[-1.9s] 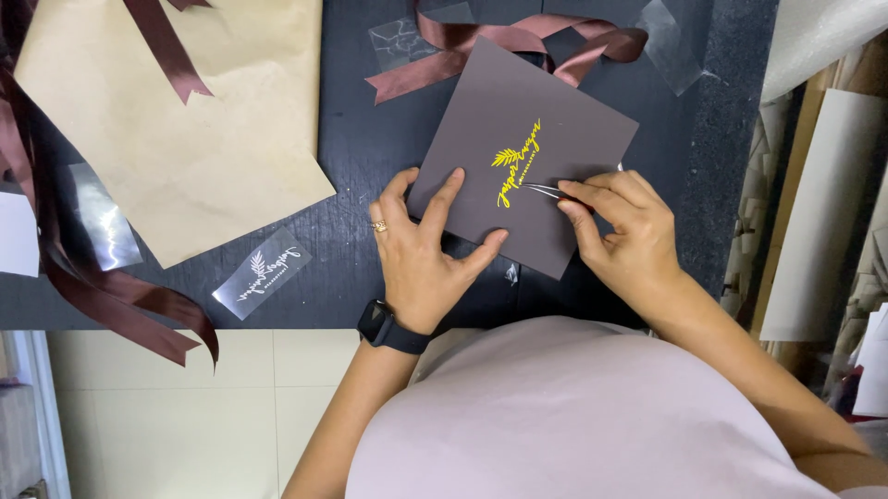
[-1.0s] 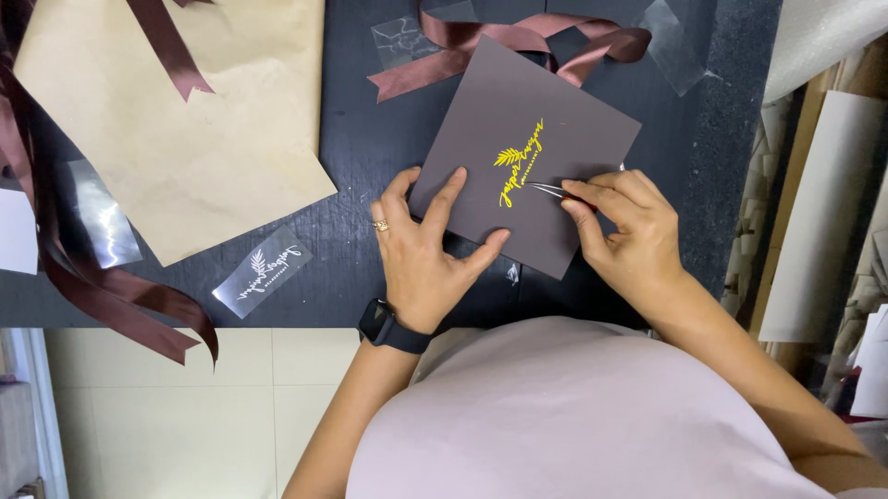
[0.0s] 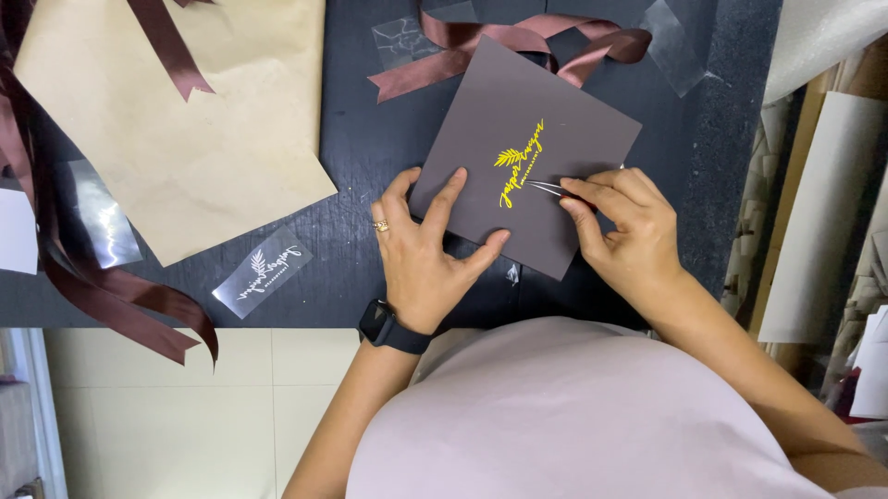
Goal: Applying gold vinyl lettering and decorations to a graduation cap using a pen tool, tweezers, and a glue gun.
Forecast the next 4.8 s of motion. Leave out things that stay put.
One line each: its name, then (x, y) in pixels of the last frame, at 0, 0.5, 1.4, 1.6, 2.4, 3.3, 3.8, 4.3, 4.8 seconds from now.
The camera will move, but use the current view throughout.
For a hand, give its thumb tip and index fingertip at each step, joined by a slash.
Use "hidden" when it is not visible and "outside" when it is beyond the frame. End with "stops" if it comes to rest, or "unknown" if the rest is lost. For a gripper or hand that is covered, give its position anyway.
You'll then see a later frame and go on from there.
brown square board with gold lettering: (524, 157) (524, 157) (542, 167) stops
red-handled metal tweezers: (561, 190) (564, 196) (610, 176) (594, 198) (583, 190) stops
left hand: (505, 233)/(462, 174) (503, 176)/(478, 119) (528, 167)/(517, 58) (542, 182)/(545, 56) (541, 186)/(547, 69) stops
right hand: (564, 193)/(564, 182) (566, 199)/(568, 189) (618, 181)/(615, 168) (601, 204)/(595, 194) (593, 192)/(588, 187) (590, 192)/(583, 186) stops

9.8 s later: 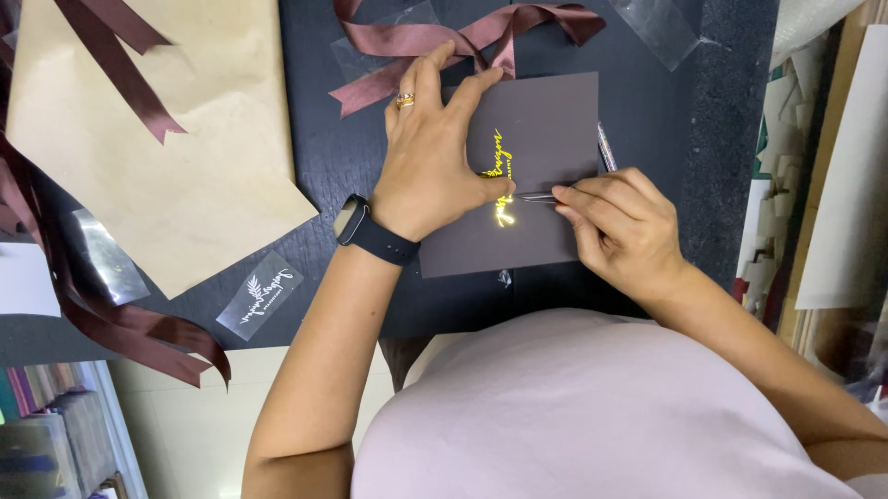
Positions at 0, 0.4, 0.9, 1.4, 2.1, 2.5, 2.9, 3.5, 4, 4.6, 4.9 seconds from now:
brown square board with gold lettering: (511, 173) (511, 173) (511, 173) (511, 173) (511, 173) (511, 173) (511, 173) (511, 173) (511, 173) (505, 192) (470, 188)
red-handled metal tweezers: (554, 197) (549, 201) (549, 200) (549, 199) (550, 199) (550, 199) (548, 201) (563, 193) (656, 124) (658, 105) (659, 96)
left hand: (512, 193)/(500, 75) (513, 193)/(501, 75) (512, 193)/(500, 77) (513, 194)/(501, 76) (513, 193)/(501, 77) (514, 193)/(500, 77) (514, 194)/(500, 76) (514, 195)/(500, 75) (529, 175)/(469, 43) (462, 274)/(391, 182) (383, 206)/(324, 153)
right hand: (563, 199)/(556, 192) (560, 201)/(552, 199) (561, 199)/(551, 196) (560, 200)/(553, 193) (561, 199)/(553, 194) (560, 199)/(553, 194) (560, 201)/(551, 196) (570, 195)/(565, 188) (656, 126)/(655, 109) (584, 78)/(564, 70) (565, 111)/(567, 91)

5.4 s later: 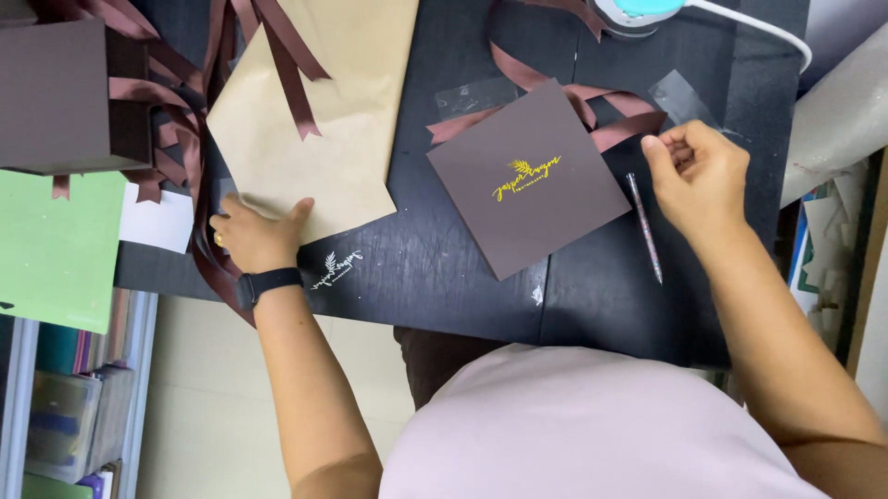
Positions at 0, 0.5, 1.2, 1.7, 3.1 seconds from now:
large beige protective sheet: (314, 111) (303, 112) (461, 84) (492, 105) (479, 120)
white and teal mini iron: (640, 11) (640, 11) hidden hidden (675, 20)
left hand: (310, 203)/(236, 205) (303, 203)/(250, 203) (445, 174)/(464, 148) (476, 220)/(500, 165) (517, 214)/(497, 136)
right hand: (652, 139)/(657, 151) (576, 95)/(577, 98) (562, 52)/(551, 80) (570, 107)/(567, 96) (623, 48)/(661, 42)

